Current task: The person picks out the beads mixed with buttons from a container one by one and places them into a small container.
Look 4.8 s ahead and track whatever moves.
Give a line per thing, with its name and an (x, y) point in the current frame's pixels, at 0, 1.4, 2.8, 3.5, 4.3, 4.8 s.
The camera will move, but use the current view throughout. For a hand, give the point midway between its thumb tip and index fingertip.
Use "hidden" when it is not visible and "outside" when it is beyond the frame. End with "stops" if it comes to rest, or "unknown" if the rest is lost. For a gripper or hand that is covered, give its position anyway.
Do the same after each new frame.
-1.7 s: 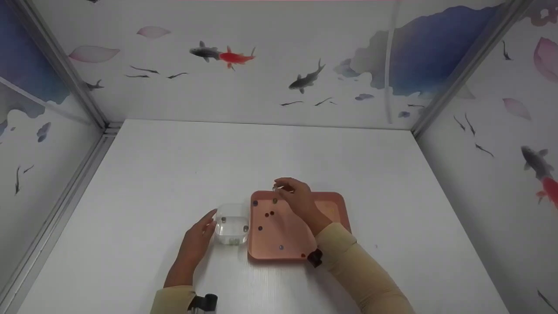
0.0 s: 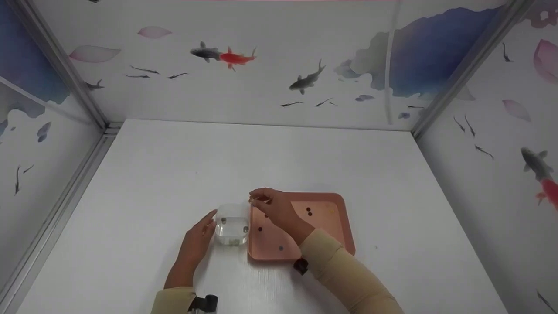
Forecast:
pale glass bead: (253, 200) (235, 214) (231, 222) hidden hidden hidden
right hand: (255, 199) (238, 214) (235, 222) (236, 221) (235, 217) (242, 213)

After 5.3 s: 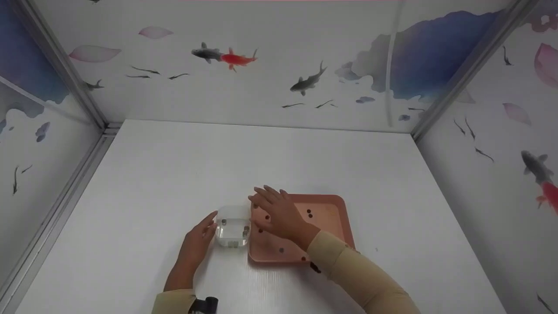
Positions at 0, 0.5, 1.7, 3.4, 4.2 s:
right hand: (255, 208) (264, 201) (275, 203) stops

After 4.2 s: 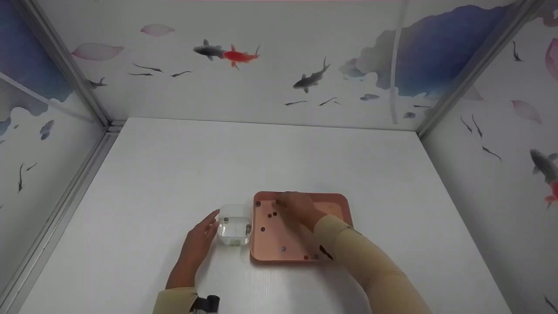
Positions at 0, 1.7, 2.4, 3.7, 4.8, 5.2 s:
greenish glass bead: (277, 201) (277, 202) (277, 194) (277, 184) (269, 188) (264, 190)
right hand: (279, 200) (276, 200) (278, 194) (279, 182) (271, 185) (266, 188)

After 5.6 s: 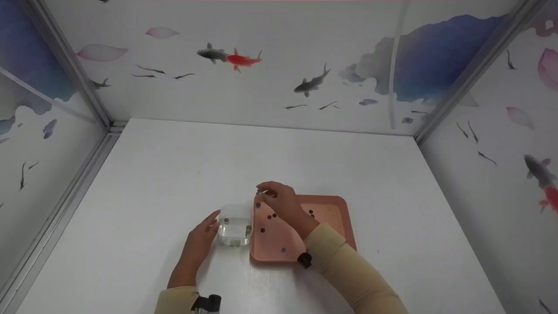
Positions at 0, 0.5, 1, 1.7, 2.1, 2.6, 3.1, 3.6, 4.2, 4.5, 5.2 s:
greenish glass bead: (259, 194) (251, 200) (245, 207) (239, 214) (237, 217) (236, 220) (233, 222) (234, 228) (235, 236) stops
right hand: (262, 193) (254, 199) (248, 206) (241, 214) (240, 217) (239, 220) (238, 221) (239, 222) (237, 220) (235, 218) (240, 211)

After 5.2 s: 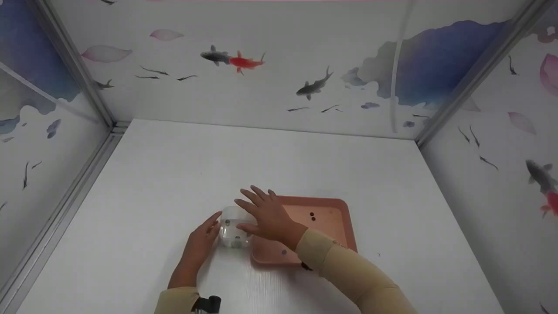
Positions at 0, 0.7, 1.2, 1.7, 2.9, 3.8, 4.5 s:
right hand: (241, 213) (249, 203) (257, 193) (264, 188) (267, 193) (267, 202) (265, 204)

